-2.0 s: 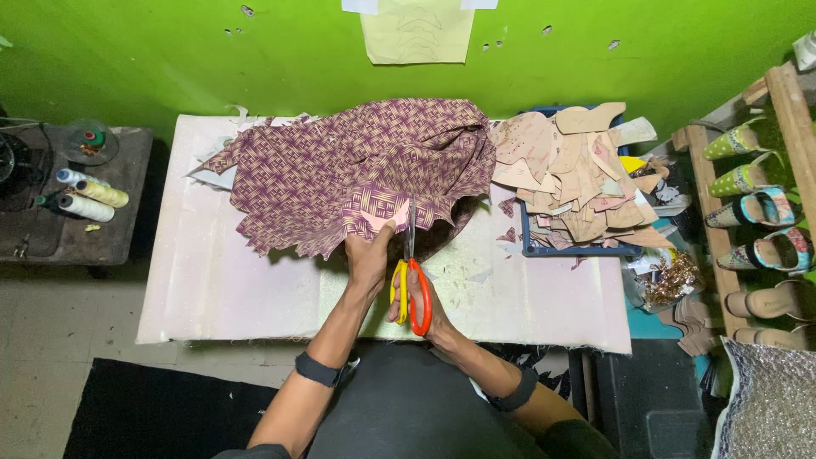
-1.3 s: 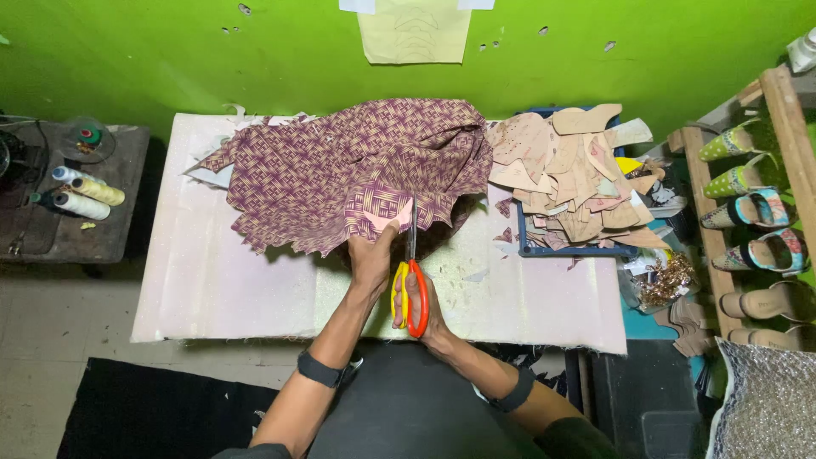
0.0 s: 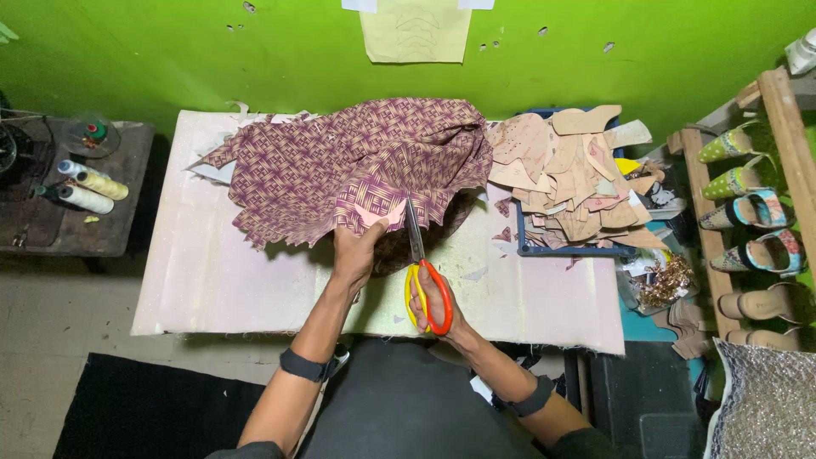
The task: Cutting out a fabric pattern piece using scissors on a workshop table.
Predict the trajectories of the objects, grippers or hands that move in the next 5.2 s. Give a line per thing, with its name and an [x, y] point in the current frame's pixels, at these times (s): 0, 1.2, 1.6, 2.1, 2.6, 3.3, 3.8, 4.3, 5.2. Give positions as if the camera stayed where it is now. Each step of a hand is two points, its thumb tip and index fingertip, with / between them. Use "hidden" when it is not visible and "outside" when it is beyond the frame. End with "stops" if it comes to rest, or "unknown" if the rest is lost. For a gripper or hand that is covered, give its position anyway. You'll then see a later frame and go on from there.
scissors with orange and yellow handles: [420, 261] [429, 262] [433, 253] [433, 244] [440, 247] [442, 247] [439, 244] [443, 246] [436, 243]
small pink pattern piece: [381, 217] [376, 236] [378, 228] [368, 224] [367, 226] [373, 226] [374, 224] [373, 224] [378, 230]
left hand: [385, 223]/[373, 201] [374, 240]/[368, 211] [375, 235]/[370, 202] [368, 227]/[365, 197] [362, 229]/[367, 192] [371, 233]/[381, 211] [374, 235]/[385, 205] [373, 233]/[384, 202] [377, 239]/[384, 217]
right hand: [430, 268]/[414, 292] [464, 269]/[437, 297] [474, 256]/[443, 289] [473, 250]/[450, 278] [472, 260]/[467, 273] [484, 257]/[469, 268] [492, 249]/[458, 270] [488, 259]/[468, 265] [491, 249]/[457, 266]

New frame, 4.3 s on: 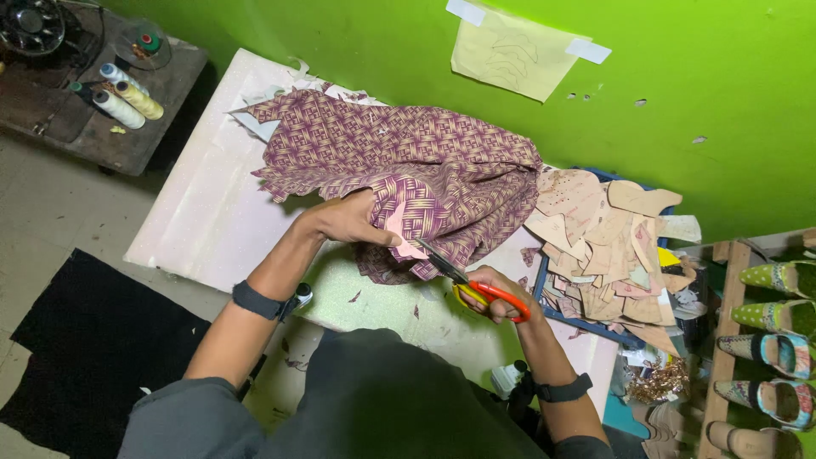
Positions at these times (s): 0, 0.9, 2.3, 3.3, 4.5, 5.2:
scissors with orange and yellow handles: [460, 278] [456, 276] [464, 271] [457, 272] [445, 268] [438, 262]
small pink pattern piece: [398, 235] [401, 243] [402, 237] [412, 241] [419, 242] [425, 240]
left hand: [395, 245]/[415, 215] [397, 253]/[411, 231] [402, 250]/[416, 219] [411, 252]/[419, 231] [420, 255]/[425, 231] [428, 251]/[431, 226]
right hand: [504, 311]/[477, 303] [514, 307]/[467, 304] [515, 298]/[482, 292] [494, 310]/[463, 292] [476, 312]/[453, 292] [466, 302]/[438, 291]

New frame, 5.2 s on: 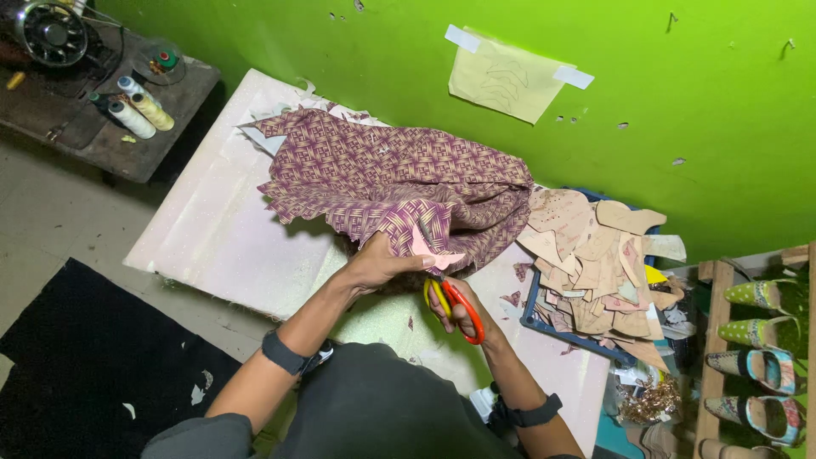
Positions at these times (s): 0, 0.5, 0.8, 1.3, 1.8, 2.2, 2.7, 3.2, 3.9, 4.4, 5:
scissors with orange and yellow handles: [437, 274] [442, 277] [442, 278] [438, 278] [453, 280] [457, 282] [455, 288] [452, 284] [449, 284] [446, 285] [439, 283]
small pink pattern piece: [426, 252] [427, 255] [422, 255] [430, 260] [412, 273] [399, 283] [386, 289] stops
left hand: [429, 263]/[432, 240] [427, 266]/[422, 262] [421, 266]/[420, 254] [431, 270]/[432, 261] [406, 282]/[407, 275] [390, 290]/[381, 283] [373, 300]/[374, 288] [369, 298]/[379, 288] [371, 292]/[373, 275] [373, 291]/[379, 271] [375, 298]/[388, 291]
right hand: [465, 312]/[436, 304] [475, 307]/[436, 305] [481, 306]/[436, 309] [474, 305]/[430, 303] [498, 301]/[464, 310] [484, 311]/[473, 304] [493, 322]/[480, 296] [491, 319]/[469, 291] [479, 317]/[467, 294] [471, 314]/[468, 296] [465, 320]/[461, 293]

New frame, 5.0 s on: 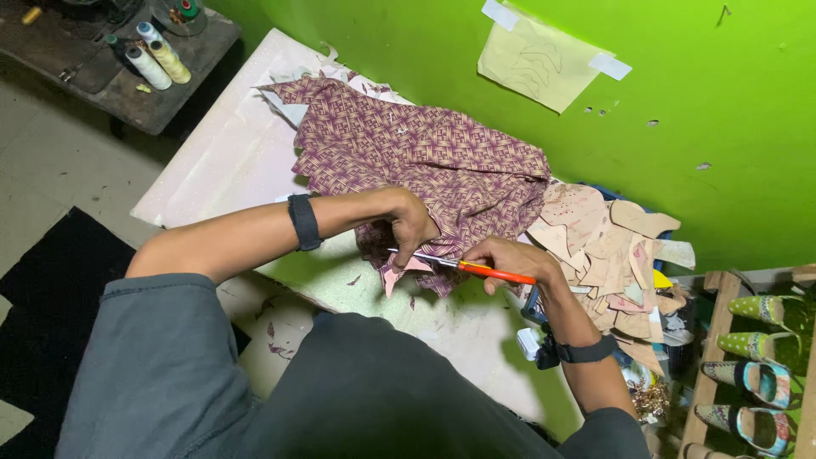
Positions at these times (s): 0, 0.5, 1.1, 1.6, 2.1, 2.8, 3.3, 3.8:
scissors with orange and yellow handles: [458, 264] [451, 273] [467, 287] [446, 214] [422, 209] [413, 204] [408, 202] [414, 200]
small pink pattern piece: [400, 268] [392, 274] [350, 213] [372, 213] [346, 200] [339, 189] stops
left hand: [391, 271]/[403, 267] [386, 276]/[396, 268] [342, 219]/[380, 161] [367, 221]/[351, 159] [331, 187]/[337, 184] [324, 172]/[331, 166] [319, 159]/[326, 160] [319, 166]/[329, 154]
right hand: [483, 302]/[477, 277] [475, 314]/[475, 281] [470, 334]/[471, 305] [391, 231]/[413, 229] [368, 209]/[390, 212] [362, 193]/[385, 201] stops

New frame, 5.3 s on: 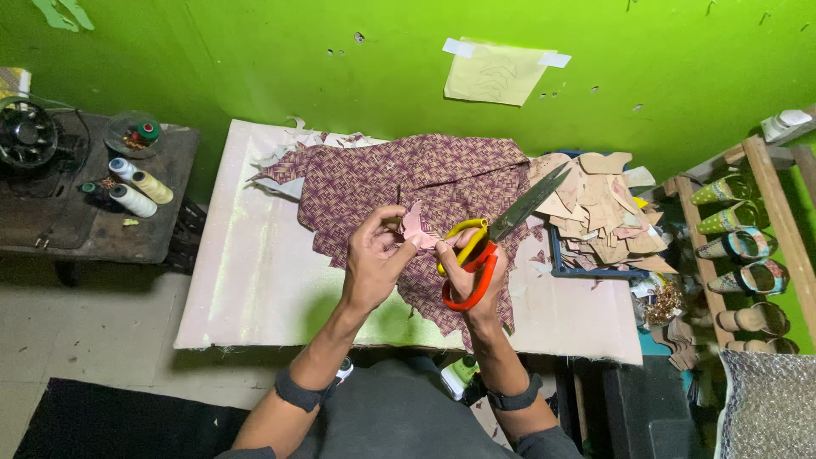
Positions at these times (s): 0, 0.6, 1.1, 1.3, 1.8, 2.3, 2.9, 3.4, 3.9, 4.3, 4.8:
scissors with orange and yellow handles: [493, 231] [490, 227] [488, 233] [466, 254] [440, 288] [435, 295] [435, 296] [433, 297] [457, 282] [475, 269] [465, 321]
small pink pattern piece: [416, 229] [416, 226] [404, 223] [385, 219] [388, 225] [388, 229] [386, 228] [384, 229] [378, 237] [386, 256] [367, 280]
left hand: [418, 240]/[408, 214] [416, 237]/[414, 203] [412, 239]/[408, 202] [392, 239]/[390, 195] [393, 243]/[399, 203] [394, 248]/[403, 207] [388, 247]/[398, 207] [388, 249]/[398, 206] [379, 257]/[391, 213] [383, 272]/[408, 239] [344, 301]/[393, 278]
right hand: [443, 246]/[459, 243] [439, 245]/[456, 241] [441, 256]/[456, 251] [451, 283]/[450, 277] [453, 329]/[440, 312] [445, 335]/[440, 315] [442, 342]/[447, 321] [431, 335]/[441, 324] [463, 322]/[450, 305] [478, 304]/[463, 290] [503, 348]/[483, 340]

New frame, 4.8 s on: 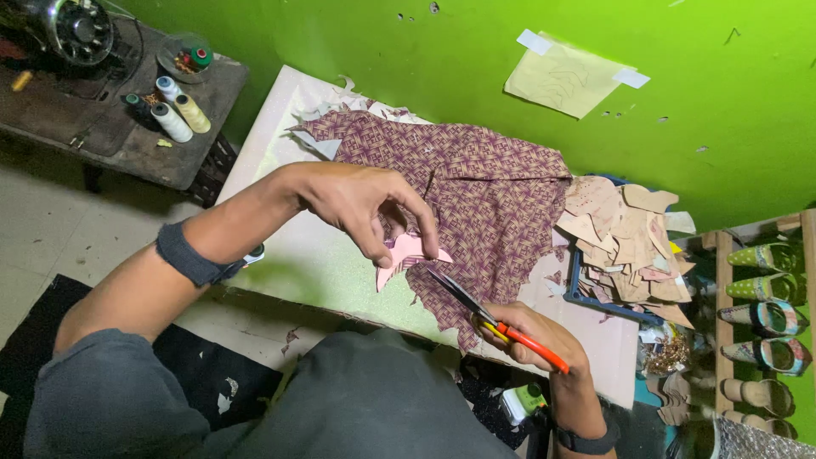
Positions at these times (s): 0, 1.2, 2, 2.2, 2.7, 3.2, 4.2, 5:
small pink pattern piece: [407, 250] [409, 269] [415, 270] [416, 270] [416, 276] [419, 281] [425, 287] [428, 280]
left hand: [380, 266]/[432, 255] [388, 286]/[439, 281] [393, 285]/[448, 278] [392, 288]/[449, 278] [396, 293]/[448, 284] [396, 298]/[450, 294] [402, 305]/[454, 300] [402, 302]/[456, 291]
right hand: [524, 351]/[496, 339] [523, 355]/[505, 336] [505, 357]/[500, 339] [519, 360]/[500, 339] [527, 363]/[508, 338] [537, 372]/[511, 340] [549, 376]/[505, 340] [537, 369]/[503, 333]

